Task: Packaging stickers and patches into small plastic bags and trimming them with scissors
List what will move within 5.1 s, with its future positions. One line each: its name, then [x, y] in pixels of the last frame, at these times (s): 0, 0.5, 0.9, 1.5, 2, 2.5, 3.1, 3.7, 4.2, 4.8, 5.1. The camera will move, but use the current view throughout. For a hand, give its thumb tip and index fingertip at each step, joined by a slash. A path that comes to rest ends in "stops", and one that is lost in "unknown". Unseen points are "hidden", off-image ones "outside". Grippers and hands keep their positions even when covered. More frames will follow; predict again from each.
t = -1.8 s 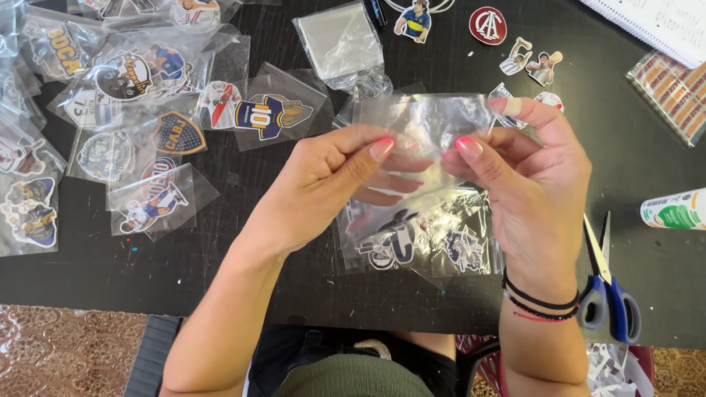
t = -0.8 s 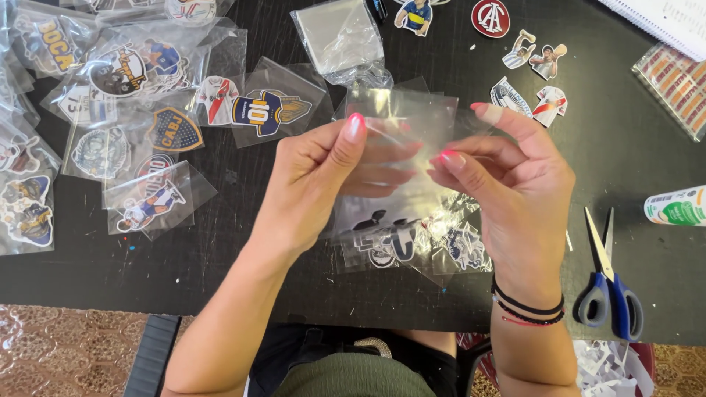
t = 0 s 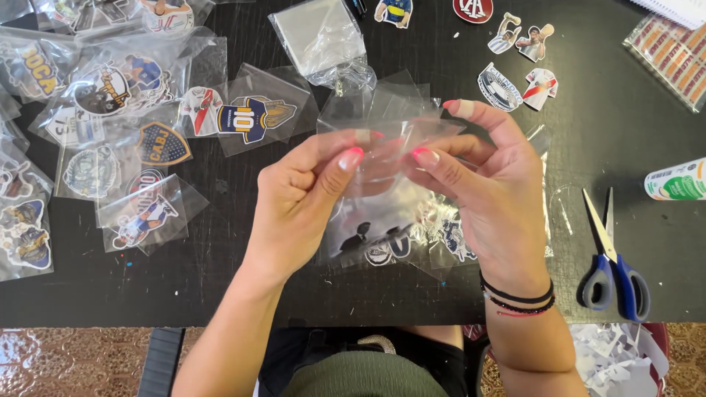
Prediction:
blue-handled scissors: [610, 258] [610, 258] [610, 258] [610, 258] [608, 258] [606, 276] [529, 292] [485, 248] [489, 251] [473, 245] [471, 246]
clear bags with striped number 10 footballer stickers: [381, 187] [380, 180] [385, 172] [411, 195] [369, 208] [358, 215] [371, 226] [375, 232] [380, 235] [382, 248] [377, 255]
left hand: [354, 160]/[369, 139] [343, 149]/[364, 136] [362, 158]/[378, 142] [398, 207]/[411, 206] [372, 213]/[385, 216] [357, 222]/[371, 231] [376, 227]/[386, 241] [385, 236]/[396, 245] [390, 240]/[403, 249] [401, 249]/[409, 257] [402, 250]/[411, 257]
right hand: [426, 153]/[447, 112] [425, 161]/[458, 83] [417, 158]/[414, 109] [440, 155]/[436, 140] [598, 274]/[616, 275] [611, 307]/[624, 307] [531, 320]/[516, 313] [483, 296]/[532, 287] [482, 296]/[539, 284] [470, 294]/[507, 279] [468, 289]/[510, 275]

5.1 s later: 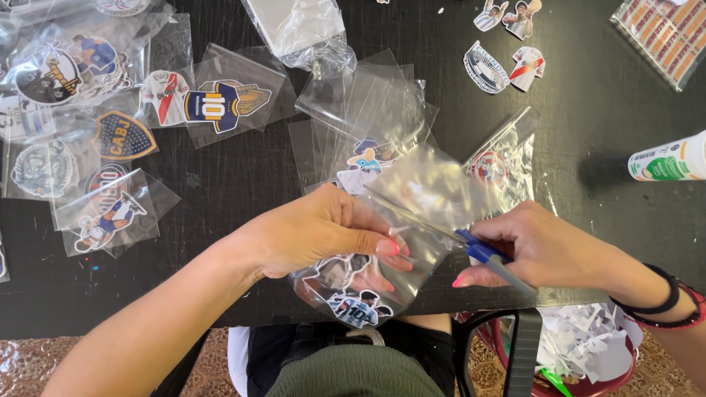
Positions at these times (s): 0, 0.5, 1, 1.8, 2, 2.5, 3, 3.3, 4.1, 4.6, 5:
blue-handled scissors: [463, 240] [433, 242] [602, 213] [582, 212] stops
clear bags with striped number 10 footballer stickers: [366, 256] [349, 273] [317, 289] [291, 308] [297, 295] [158, 221] [211, 225] [174, 201] [154, 177] stops
clear bag with red number 10 sticker: [414, 199] [414, 199] [414, 199] [414, 199] [414, 199] [414, 199] [414, 199] [464, 212] [624, 255] [400, 327] [322, 223]
left hand: [393, 251]/[402, 257] [379, 264]/[389, 261] [333, 270]/[354, 264] [306, 317]/[324, 310] [304, 276]/[326, 276] [150, 186]/[149, 193] [200, 200]/[207, 189] [155, 162]/[160, 154] [372, 206]/[368, 184] [422, 299]/[417, 285] [306, 204]/[319, 207]
right hand: [460, 283]/[502, 267] [431, 278]/[462, 276] [577, 252]/[597, 238] [328, 225]/[321, 223] [511, 189]/[503, 213] [601, 309]/[611, 318] [440, 232]/[434, 201] [365, 201]/[368, 192] outside [532, 228]/[530, 205] [504, 217]/[529, 195]

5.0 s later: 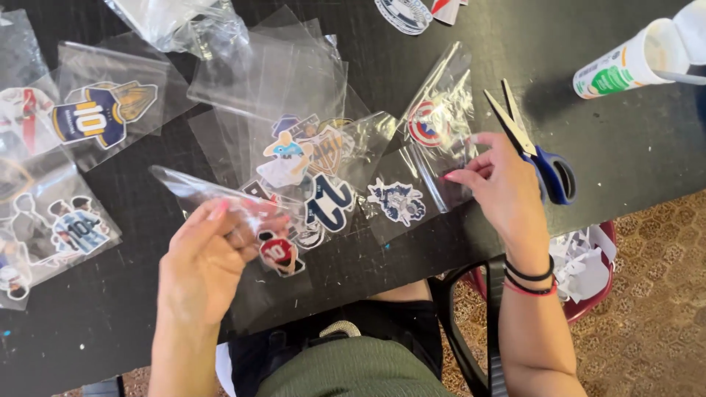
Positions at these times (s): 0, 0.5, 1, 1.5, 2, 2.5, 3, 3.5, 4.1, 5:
clear bag with red number 10 sticker: [254, 226] [282, 224] [294, 220] [330, 260] [288, 241] [253, 308] [245, 204] [249, 200] [223, 198] hidden
clear bag with navy and white wolf sticker: [408, 196] [449, 302] [313, 281] [324, 231] [299, 230] [263, 309] [229, 226] [229, 220] [226, 215] [245, 215]
clear bag with turquoise and white player sticker: [289, 146] [289, 146] [289, 146] [289, 146] [289, 146] [289, 146] [283, 113] [302, 95] [320, 98] [190, 341]
left hand: [222, 213]/[238, 212] [268, 228]/[251, 178] [239, 185]/[301, 192] [219, 263]/[295, 193] [328, 316]/[276, 217] [194, 293]/[209, 274] [224, 188]/[236, 188] [209, 167]/[222, 160] [178, 145]/[186, 138] [175, 162]/[191, 144]
right hand: [448, 174]/[471, 143] [453, 279]/[453, 277] [310, 273]/[299, 269] [313, 223]/[326, 181] [339, 271]/[339, 221] [342, 140]/[347, 107] [272, 60]/[269, 44] [316, 16]/outside [349, 48]/[354, 46] [174, 252]/[152, 234]

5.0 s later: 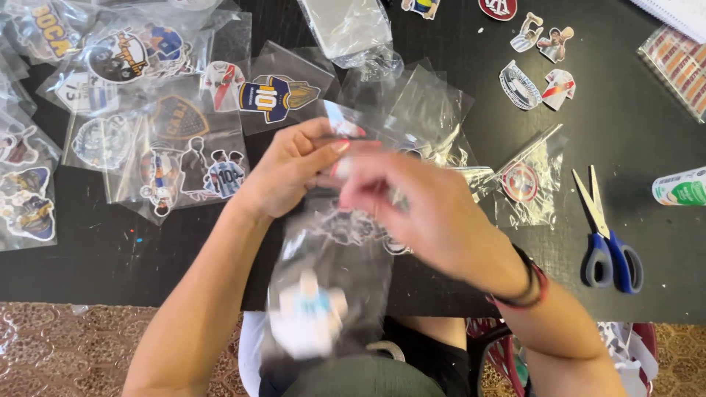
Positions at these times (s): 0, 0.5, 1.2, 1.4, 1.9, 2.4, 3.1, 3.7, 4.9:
blue-handled scissors: [606, 233] [606, 233] [606, 233] [606, 233] [606, 233] [606, 233] [606, 233] [642, 254] [458, 210]
clear bag with navy and white wolf sticker: [353, 210] [350, 228] [351, 217] [348, 218] [346, 220] [342, 221] [345, 222] [346, 221] [358, 244]
clear bag with turquoise and white player sticker: [320, 287] [346, 204] [343, 191] [345, 183] [342, 184] [343, 183] [346, 188] [346, 186] [348, 210]
left hand: [345, 147]/[358, 137] [333, 123]/[362, 137] [347, 140]/[353, 126] [356, 150]/[360, 136] [361, 158]/[364, 156] [360, 161]/[364, 155] [359, 167]/[365, 161] [361, 166]/[368, 163] [373, 187]/[381, 189]
right hand: [349, 207]/[351, 187] [367, 141]/[389, 93] [378, 138]/[399, 93] [382, 129]/[406, 90] [392, 116]/[437, 57] [400, 108]/[431, 63] [614, 278]/[626, 275] [648, 294]/[659, 287] [462, 260]/[514, 240]

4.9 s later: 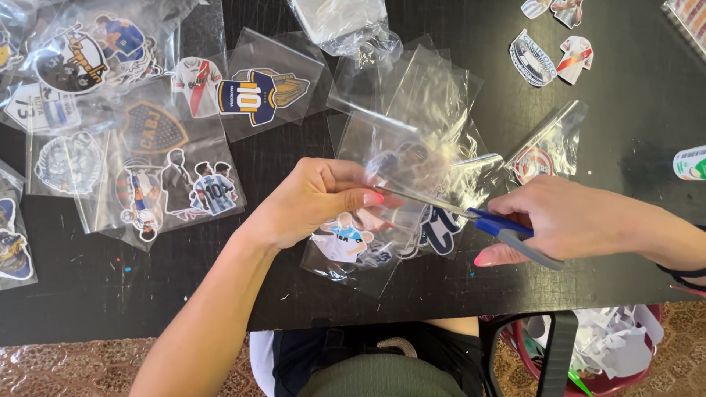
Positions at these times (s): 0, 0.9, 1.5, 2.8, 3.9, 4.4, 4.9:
blue-handled scissors: [474, 216] [473, 213] [446, 212] [664, 236] [681, 222] stops
clear bag with navy and white wolf sticker: [364, 248] [361, 250] [364, 257] [271, 245] [167, 137] stops
clear bag with turquoise and white player sticker: [353, 223] [350, 225] [355, 235] [258, 245] [122, 121] [113, 122] [113, 122]
left hand: [379, 198]/[388, 198] [374, 196]/[377, 198] [387, 209]/[397, 195] [247, 198]/[266, 168] [100, 62]/[1, 41] [374, 232]/[364, 169] [380, 227]/[370, 205]
right hand: [478, 264]/[533, 239] [475, 250]/[527, 246] [452, 251]/[503, 241] [649, 263]/[668, 265] [694, 258]/[690, 235] [617, 315]/[641, 324] [623, 225]/[624, 224]

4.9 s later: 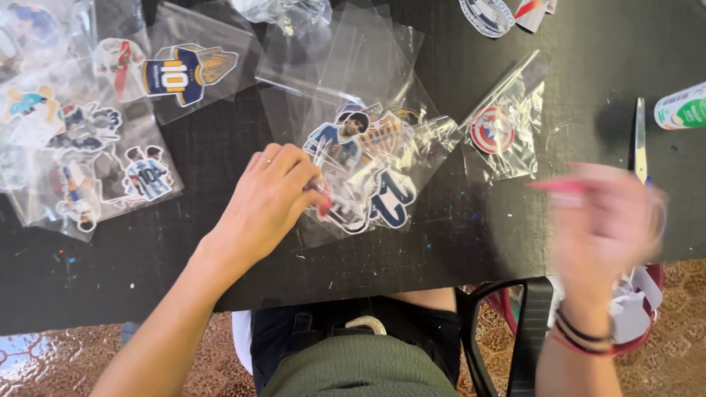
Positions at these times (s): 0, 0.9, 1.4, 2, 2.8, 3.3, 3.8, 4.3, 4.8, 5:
clear bag with 9-12 sticker: [325, 198] [289, 257] [268, 228] [308, 257] [316, 262] [322, 260] [283, 249] [272, 240] [304, 244] [304, 249]
clear bag with navy 22 sticker: [395, 192] [395, 192] [394, 181] [341, 238] [353, 247] [338, 259] [317, 250] [307, 238] [332, 240] [336, 261]
clear bag with Maradona portrait sticker: [340, 135] [340, 135] [340, 135] [340, 135] [340, 135] [340, 135] [340, 135] [351, 90] [340, 235] [336, 221]
left hand: [326, 205]/[313, 182] [285, 201]/[314, 200] [253, 180]/[287, 180] [323, 216]/[340, 175] [335, 212]/[358, 207] [335, 218]/[357, 205] [283, 192]/[307, 196] [257, 178]/[285, 184] [302, 179]/[318, 185] [286, 176]/[309, 185]
right hand: [578, 184]/[578, 183] [413, 153]/[428, 96] [439, 165]/[416, 140] [357, 197]/[336, 146] [354, 180]/[356, 134] [370, 179]/[375, 135] [371, 84]/[400, 22] [388, 61]/[403, 15] [343, 186]/[335, 136] [345, 175]/[345, 127]

